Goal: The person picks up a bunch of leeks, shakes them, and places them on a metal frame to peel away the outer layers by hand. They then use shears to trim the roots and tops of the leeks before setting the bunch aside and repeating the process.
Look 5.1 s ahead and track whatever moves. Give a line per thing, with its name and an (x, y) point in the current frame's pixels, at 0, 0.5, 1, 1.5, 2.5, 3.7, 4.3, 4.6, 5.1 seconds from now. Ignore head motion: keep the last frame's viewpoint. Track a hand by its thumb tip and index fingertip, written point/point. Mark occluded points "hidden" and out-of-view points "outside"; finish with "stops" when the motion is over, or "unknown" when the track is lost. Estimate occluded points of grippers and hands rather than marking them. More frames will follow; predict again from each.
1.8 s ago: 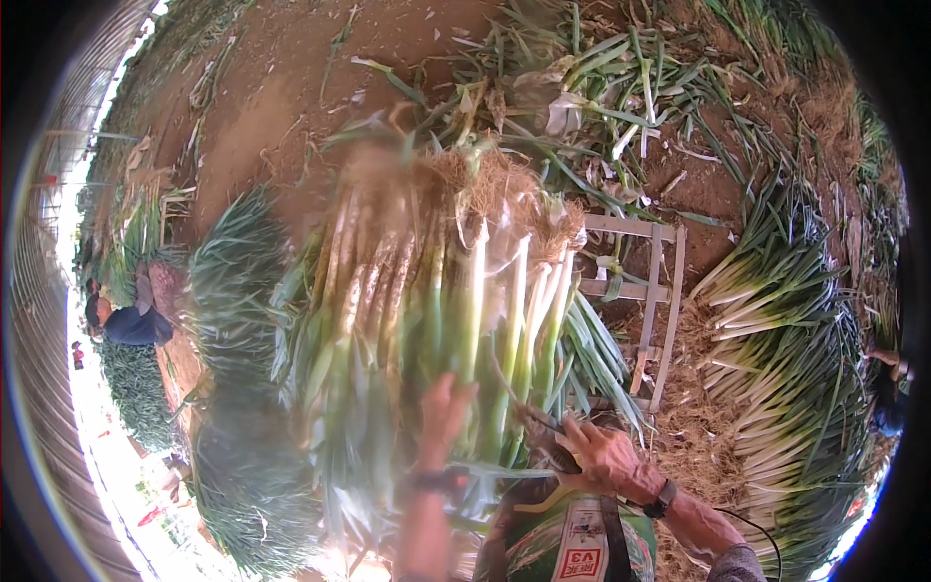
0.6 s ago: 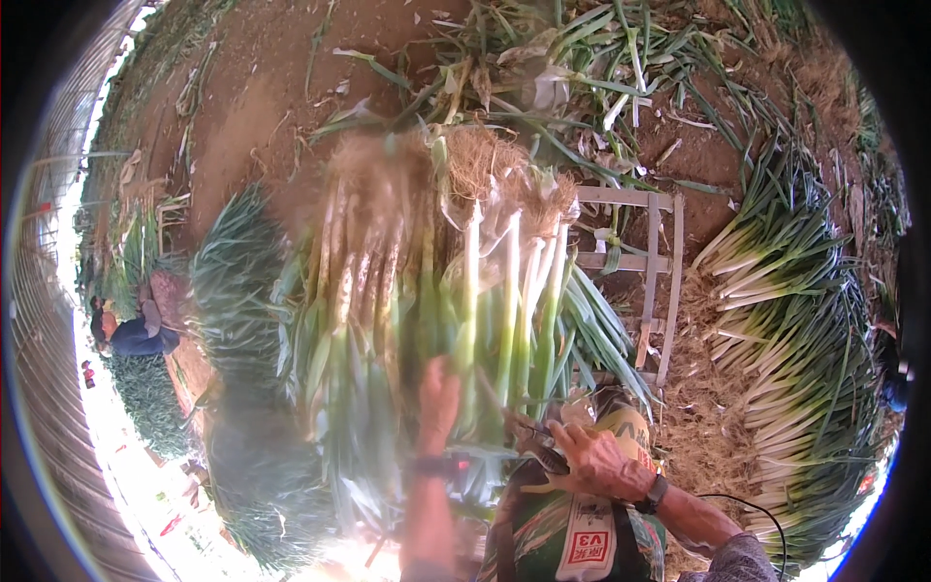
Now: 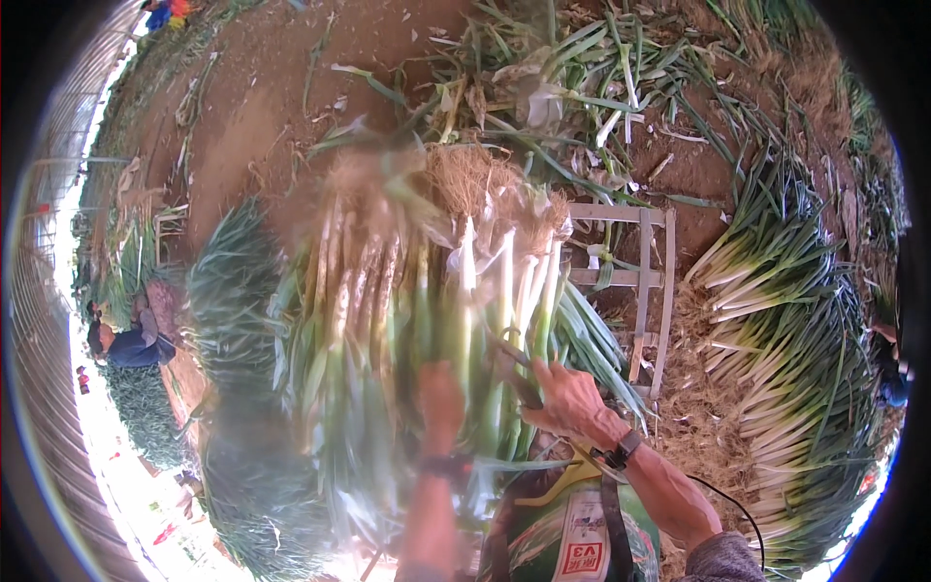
air blow gun with metal nozzle: (521, 378) (508, 319) (555, 420) (531, 420) (492, 442) (453, 415) (475, 386) (472, 367) (475, 358)
single leek: hidden hidden hidden hidden hidden (351, 353) (385, 340) stops
left hand: (448, 380)/(448, 365) (469, 360)/(449, 353) (469, 389)/(459, 388) (480, 395)/(465, 378) (409, 319)/(408, 313) (405, 389)/(386, 382) (427, 384)/(415, 382) (428, 378)/(423, 380) (429, 378)/(436, 378)
right hand: (526, 414)/(537, 366) (523, 353)/(530, 316) (560, 460)/(571, 405) (548, 458)/(556, 402) (508, 477)/(511, 423) (463, 449)/(468, 396) (487, 419)/(495, 373) (484, 398)/(494, 359) (486, 388)/(496, 347)

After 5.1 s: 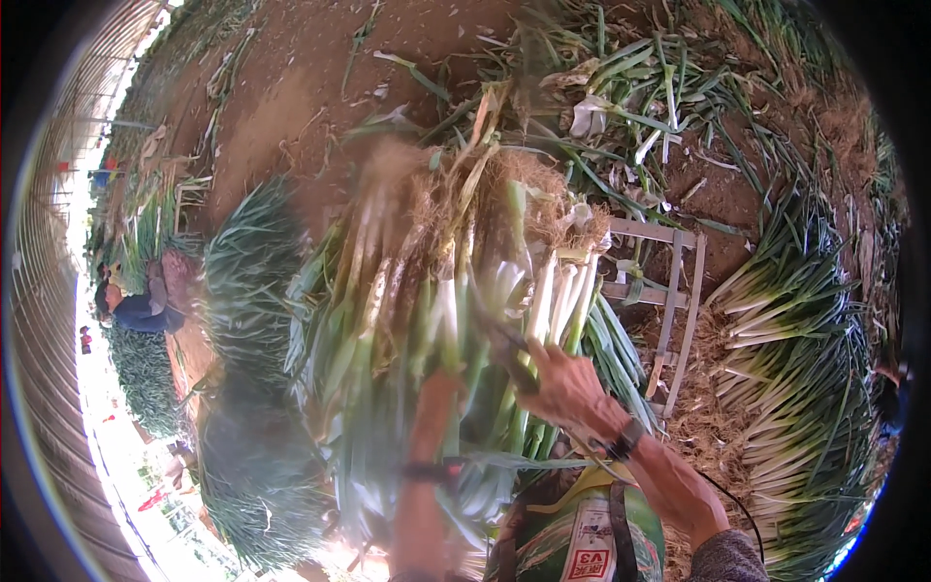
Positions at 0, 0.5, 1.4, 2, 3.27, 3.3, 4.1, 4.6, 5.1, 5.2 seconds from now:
air blow gun with metal nozzle: (512, 359) (560, 402) (496, 439) (497, 434) (495, 385) (515, 391) (517, 386) (458, 428) (487, 443) (494, 450)
single leek: (448, 332) (508, 351) (496, 358) (496, 358) (496, 358) (496, 358) hidden hidden hidden hidden
single leek: hidden hidden (413, 331) (425, 332) (422, 329) (448, 318) (507, 399) (493, 397) stops
single leek: hidden hidden hidden hidden hidden hidden hidden (371, 335) (406, 343) (416, 344)
left hand: (458, 375)/(464, 375) (508, 415)/(511, 407) (417, 379)/(399, 365) (438, 385)/(422, 376) (455, 370)/(443, 360) (459, 360)/(448, 352) (504, 441)/(492, 429) (373, 363)/(357, 352) (416, 384)/(396, 372) (424, 385)/(403, 368)
right hand: (520, 391)/(533, 351) (561, 442)/(579, 384) (502, 470)/(510, 426) (511, 466)/(510, 416) (516, 397)/(510, 355) (525, 411)/(521, 367) (531, 426)/(537, 371) (471, 460)/(468, 415) (500, 482)/(503, 427) (506, 490)/(507, 436)

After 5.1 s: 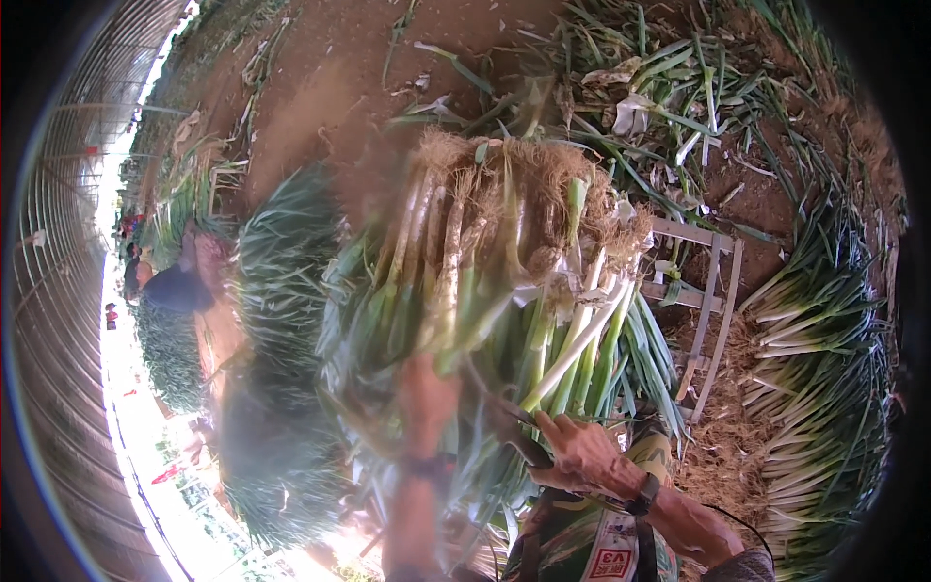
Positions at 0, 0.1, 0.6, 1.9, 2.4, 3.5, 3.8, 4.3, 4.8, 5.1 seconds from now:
air blow gun with metal nozzle: (521, 435) (528, 442) (519, 429) (536, 411) (558, 403) (511, 454) (515, 450) (515, 457) (528, 470) (529, 460)
single leek: (444, 332) (454, 334) (454, 336) (443, 313) (533, 352) (524, 359) stops
single leek: hidden hidden hidden hidden (432, 326) (432, 326) (432, 326) (449, 349) (463, 352) (466, 351)
left hand: (451, 373)/(432, 361) (459, 374)/(439, 357) (460, 388)/(438, 357) (456, 362)/(448, 351) (510, 401)/(497, 387) (384, 376)/(383, 371) (414, 376)/(406, 367) (461, 402)/(442, 391) (471, 410)/(450, 395) (468, 411)/(451, 395)
right hand: (531, 474)/(538, 420) (537, 483)/(542, 429) (533, 462)/(536, 411) (553, 440)/(546, 393) (569, 444)/(575, 386) (525, 488)/(530, 446) (527, 487)/(537, 437) (527, 493)/(533, 449) (546, 505)/(548, 464) (534, 493)/(545, 451)

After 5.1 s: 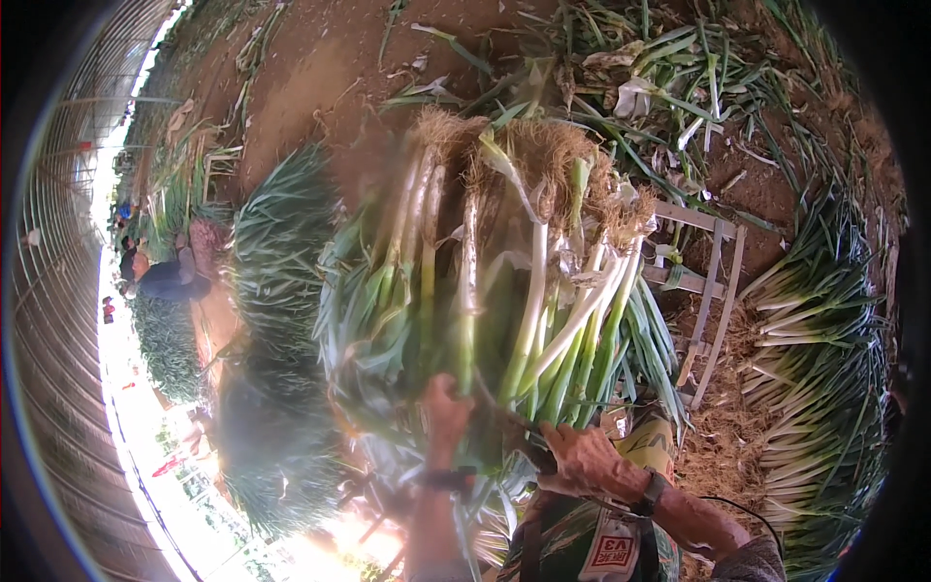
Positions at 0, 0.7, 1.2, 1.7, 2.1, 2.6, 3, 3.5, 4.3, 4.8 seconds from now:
air blow gun with metal nozzle: (529, 447) (521, 356) (521, 333) (521, 288) (548, 400) (592, 364) (601, 424) (599, 410) (667, 351) (673, 340)
single leek: (465, 335) (468, 332) (470, 329) (478, 318) (471, 296) hidden hidden hidden hidden hidden
left hand: (466, 396)/(448, 379) (478, 384)/(461, 376) (479, 386)/(462, 362) (479, 372)/(460, 352) (470, 348)/(459, 335) (513, 363)/(495, 348) (515, 363)/(497, 345) (519, 377)/(498, 366) (525, 372)/(499, 348) (515, 374)/(506, 358)
right hand: (535, 481)/(545, 437) (531, 389)/(534, 345) (525, 342)/(522, 301) (534, 315)/(526, 270) (552, 440)/(558, 384) (585, 402)/(600, 347) (597, 464)/(610, 408) (599, 443)/(618, 390) (658, 379)/(681, 350) (635, 360)/(650, 334)

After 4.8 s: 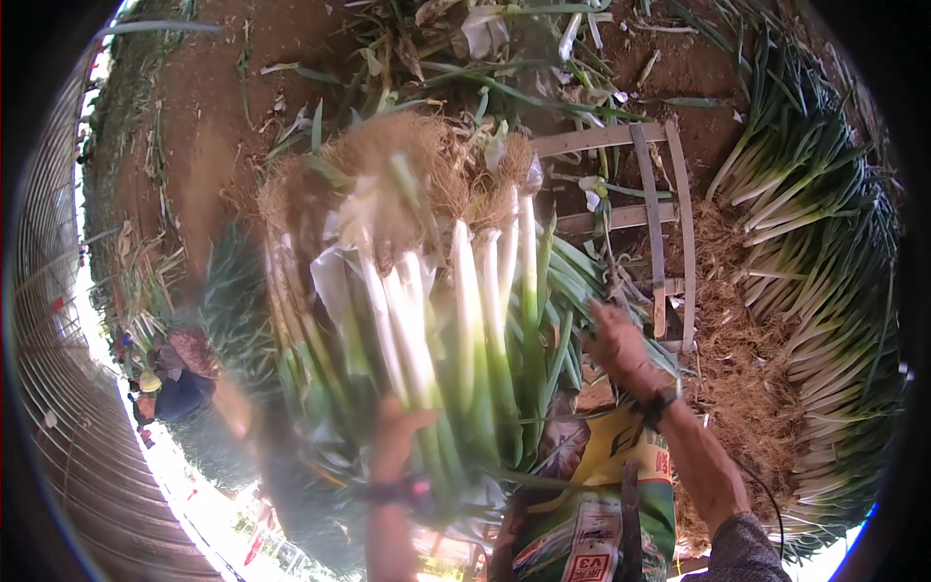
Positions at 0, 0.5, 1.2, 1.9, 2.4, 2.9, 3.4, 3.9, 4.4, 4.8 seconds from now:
bunch of leeks: (415, 364) (412, 374) (423, 387) (373, 443) (345, 485) (434, 484) (488, 479) (523, 471) (516, 462) (513, 445)
peeled outer leek layers: hidden hidden hidden hidden hidden (324, 240) outside (412, 24) hidden hidden
left hand: (433, 411)/(426, 393) (426, 420)/(422, 404) (448, 432)/(434, 410) (417, 467)/(400, 447) (391, 516)/(373, 495) (447, 518)/(432, 500) (492, 519)/(473, 491) (515, 508)/(495, 483) (510, 501)/(489, 479) (512, 487)/(489, 468)
right hand: (583, 336)/(591, 301) (459, 349)/(472, 323) (421, 436)/(442, 378) (398, 515)/(406, 443) (334, 459)/(333, 442) (282, 171)/(300, 188) unknown

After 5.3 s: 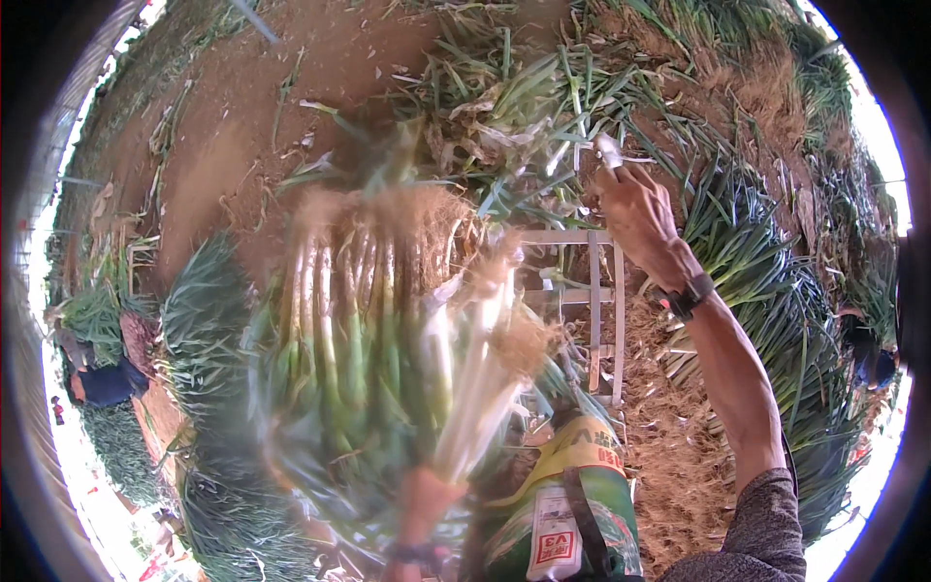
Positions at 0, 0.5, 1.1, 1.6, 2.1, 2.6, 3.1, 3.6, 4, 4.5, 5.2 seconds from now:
bunch of leeks: (458, 444) (440, 419) (409, 425) (313, 430) (139, 465) (88, 335) (208, 101) (502, 389) (507, 425) (513, 428) (784, 312)
left hand: (464, 487)/(442, 465) (455, 466)/(438, 442) (422, 469)/(409, 451) (348, 472)/(322, 443) (114, 459)/(101, 404) unknown
right hand: (593, 203)/(594, 188) (494, 350)/(490, 340) (594, 195)/(588, 171) (450, 456)/(429, 440) (459, 459)/(439, 442) (368, 440)/(347, 398) (485, 441)/(477, 393) (592, 456)/(584, 395) (560, 471)/(556, 426) (559, 472)/(565, 447) (754, 367)/(763, 356)

